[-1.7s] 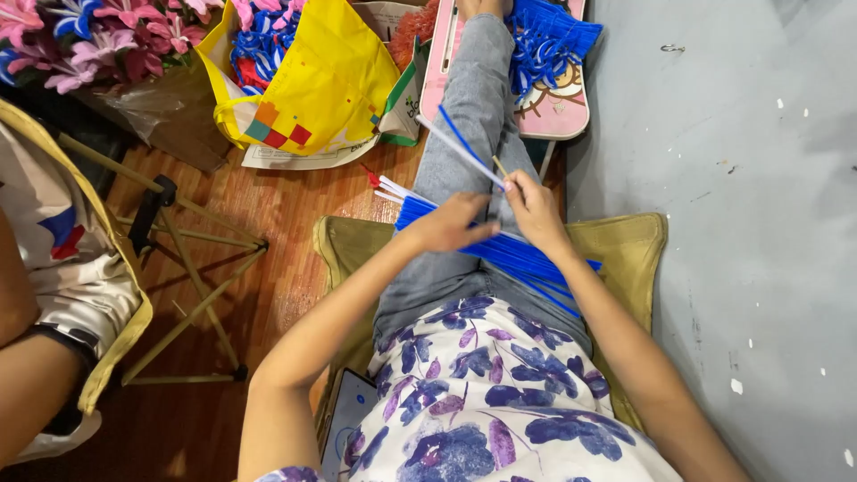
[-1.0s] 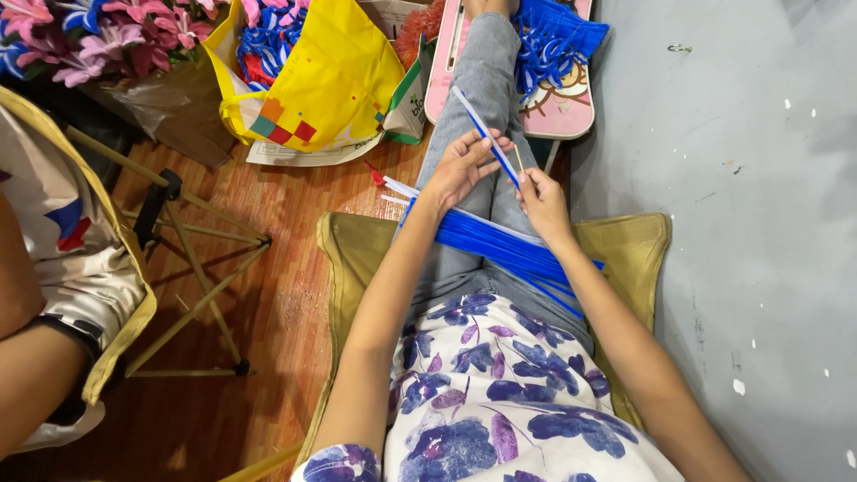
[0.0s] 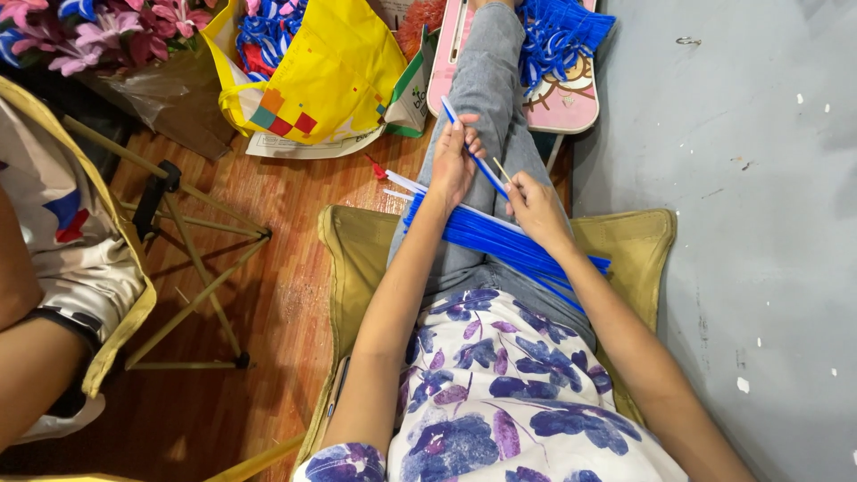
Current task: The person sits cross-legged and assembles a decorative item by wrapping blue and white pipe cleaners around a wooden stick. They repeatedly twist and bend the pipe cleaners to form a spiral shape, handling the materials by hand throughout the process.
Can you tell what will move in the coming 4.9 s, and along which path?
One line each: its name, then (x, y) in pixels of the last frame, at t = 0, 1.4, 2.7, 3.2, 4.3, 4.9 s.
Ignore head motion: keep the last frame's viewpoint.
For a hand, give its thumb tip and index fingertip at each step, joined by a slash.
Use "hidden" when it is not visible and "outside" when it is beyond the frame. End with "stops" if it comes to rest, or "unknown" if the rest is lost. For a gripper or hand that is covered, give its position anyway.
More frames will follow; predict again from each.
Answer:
blue and white pipe cleaner bunch: (481, 158) (566, 192) (544, 129) (581, 86) (501, 211) (541, 223)
thin wooden stick: (502, 170) (583, 121) hidden hidden hidden (492, 210)
left hand: (460, 120)/(477, 113) (564, 154)/(583, 163) (544, 137)/(557, 155) (576, 107)/(574, 120) (508, 198)/(522, 216) (541, 239)/(549, 254)
right hand: (507, 185)/(509, 197) (573, 150)/(572, 153) (507, 218)/(504, 210) (505, 209)/(519, 212) (507, 181)/(504, 179) (555, 209)/(554, 185)

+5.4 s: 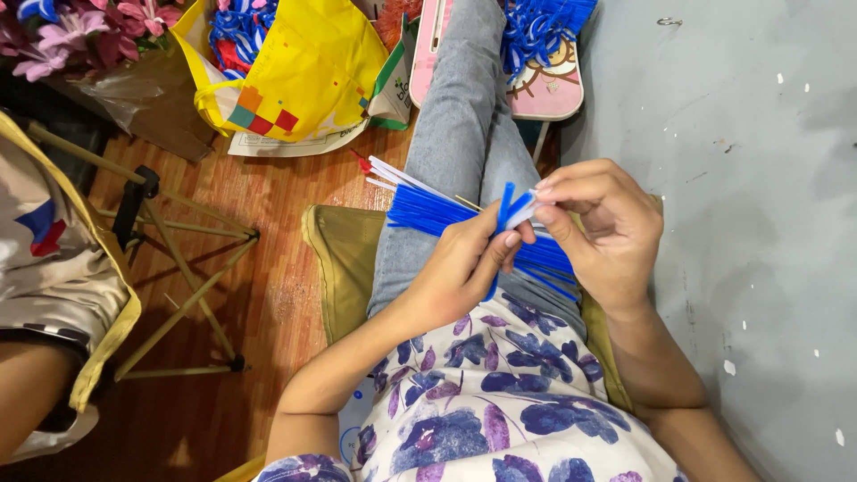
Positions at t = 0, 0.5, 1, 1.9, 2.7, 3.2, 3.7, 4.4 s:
blue and white pipe cleaner bunch: (510, 218) (525, 215) (519, 215) (520, 211) (407, 205) (392, 199) (384, 189) (386, 190)
left hand: (514, 227)/(524, 242) (524, 236)/(518, 237) (521, 227)/(521, 247) (512, 226)/(523, 253) (365, 183)/(404, 191) (358, 186)/(392, 193) (344, 174)/(373, 187) (341, 177)/(373, 193)
right hand: (538, 201)/(544, 188) (522, 205)/(519, 182) (528, 198)/(524, 188) (524, 198)/(529, 192) (444, 261)/(475, 182) (453, 222)/(451, 208) (449, 231)/(451, 227) (468, 221)/(468, 214)

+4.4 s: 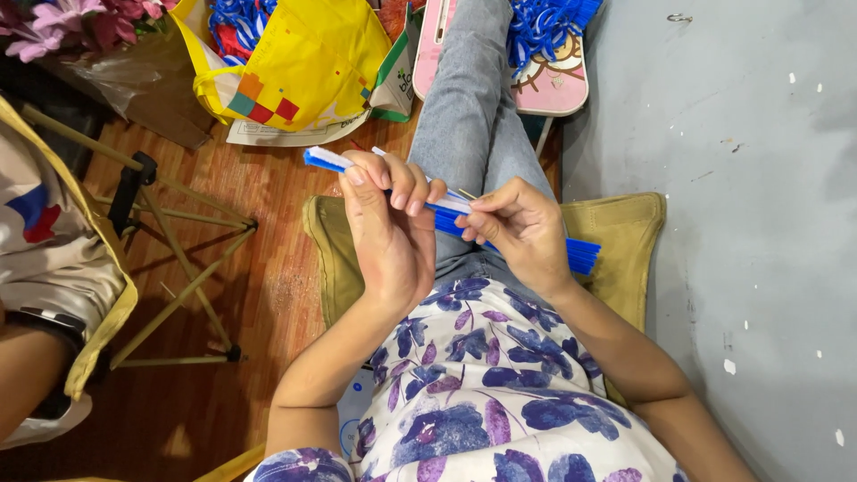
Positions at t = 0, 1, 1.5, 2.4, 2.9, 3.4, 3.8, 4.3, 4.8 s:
blue and white pipe cleaner bunch: (391, 183) (462, 214) (467, 177) (455, 178) (457, 183) (446, 211) (449, 217) (468, 215) (460, 212)
left hand: (348, 169)/(379, 186) (464, 166)/(489, 155) (471, 166)/(488, 171) (466, 175)/(475, 181) (471, 180)/(484, 186) (395, 187)/(431, 226) (398, 197)/(427, 237) (409, 185)/(440, 216) (433, 186)/(454, 224)
right hand: (473, 216)/(473, 209) (472, 222)/(461, 229) (475, 203)/(483, 205) (470, 210)/(475, 197) (476, 209)/(486, 205) (463, 230)/(478, 209) (469, 217)/(478, 220) (479, 211)/(482, 224) (468, 214)/(464, 240)

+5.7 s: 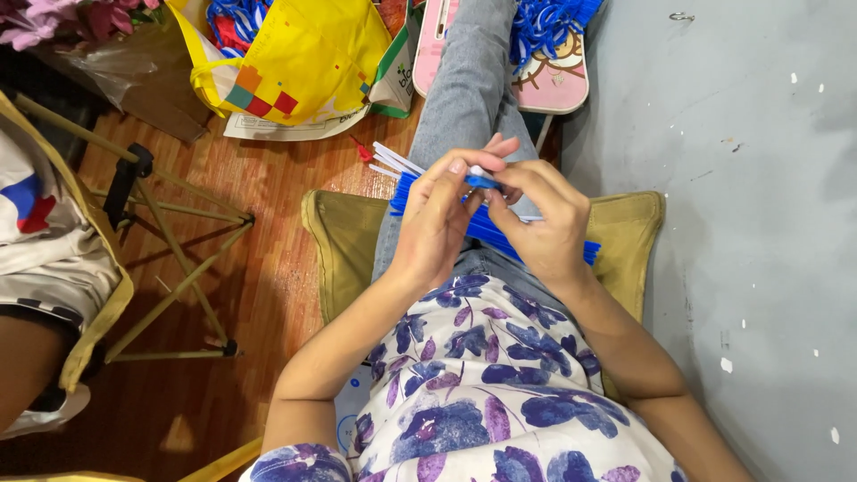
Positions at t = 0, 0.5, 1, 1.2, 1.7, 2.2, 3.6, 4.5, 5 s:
blue and white pipe cleaner bunch: (481, 179) (478, 160) (463, 153) (446, 147) (463, 154) (461, 153) (484, 197) (483, 177) (401, 133)
single blue pipe cleaner: hidden hidden hidden hidden hidden hidden (478, 217) (497, 202) (448, 146)
left hand: (461, 162)/(501, 165) (489, 162)/(485, 147) (472, 156)/(482, 147) (459, 147)/(466, 145) (465, 155)/(462, 151) (454, 162)/(448, 159) (487, 211)/(492, 204) (487, 190)/(488, 180) (408, 127)/(420, 124)
right hand: (490, 182)/(492, 174) (498, 172)/(497, 166) (499, 165)/(495, 157) (499, 195)/(497, 201) (493, 213)/(492, 214) (493, 208)/(493, 203) (500, 217)/(499, 211) (485, 199)/(503, 198) (520, 161)/(503, 144)

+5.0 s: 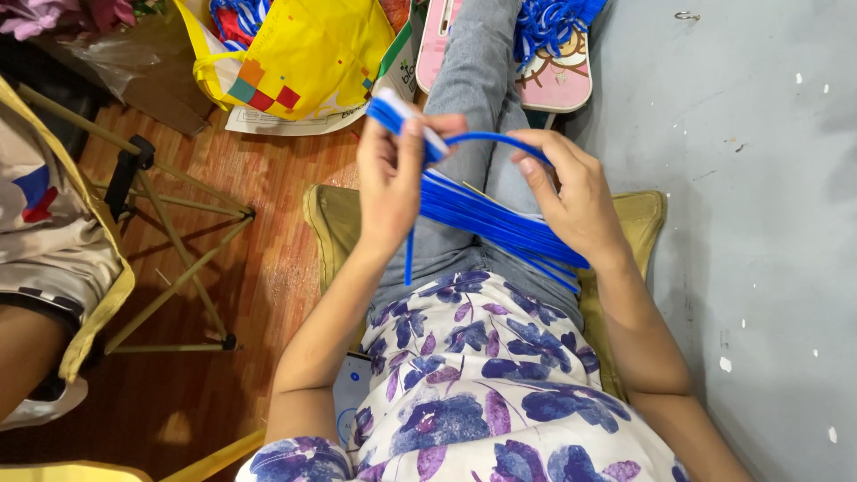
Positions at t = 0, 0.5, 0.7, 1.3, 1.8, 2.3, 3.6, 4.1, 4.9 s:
blue and white pipe cleaner bunch: (406, 126) (308, 147) (308, 168) (310, 177) (290, 112) (296, 105) (432, 162) (462, 148) (452, 234)
single blue pipe cleaner: (453, 139) (370, 130) (376, 131) (379, 141) (397, 179) (394, 184) (492, 255) (552, 254) (523, 191)
left hand: (413, 120)/(425, 117) (312, 143)/(324, 129) (319, 161)/(326, 148) (318, 176)/(334, 157) (292, 109)/(309, 113) (299, 96)/(315, 111) (431, 154)/(450, 158) (486, 175)/(487, 181) (497, 232)/(498, 224)
right hand: (525, 156)/(508, 138) (445, 221)/(440, 216) (437, 226)/(426, 212) (434, 234)/(431, 226) (463, 210)/(458, 204) (459, 234)/(476, 255) (463, 210)/(457, 215) (499, 209)/(483, 207) (503, 204)/(504, 203)

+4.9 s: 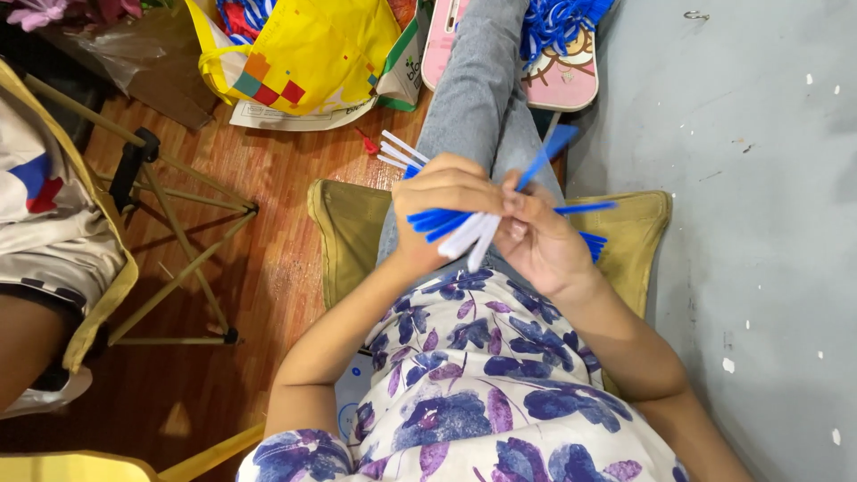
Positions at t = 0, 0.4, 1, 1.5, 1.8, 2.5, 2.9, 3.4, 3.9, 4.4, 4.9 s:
blue and white pipe cleaner bunch: (457, 230) (450, 194) (445, 134) (453, 141) (458, 178) (502, 150) (518, 126) (532, 148) (545, 148) (545, 154) (541, 142)
single blue pipe cleaner: (529, 187) (499, 187) (481, 193) (497, 191) (507, 181) (489, 162) (477, 175) (507, 196) (496, 182) (504, 190) (494, 185)
left hand: (503, 228)/(504, 220) (491, 191)/(476, 208) (490, 161)/(469, 165) (492, 167)/(478, 169) (511, 189)/(494, 182) (498, 164)/(501, 163) (489, 166)/(478, 165) (501, 200)/(493, 192) (505, 170)/(511, 178) (513, 181)/(518, 186) (516, 176)/(508, 180)
right hand: (508, 201)/(509, 200) (499, 198)/(486, 162) (495, 174)/(496, 181) (499, 167)/(495, 172) (501, 186)/(508, 184) (505, 174)/(500, 165) (526, 181)/(526, 155) (523, 152)/(544, 135) (520, 174)/(530, 174) (524, 182)/(533, 198) (542, 158)/(550, 149)

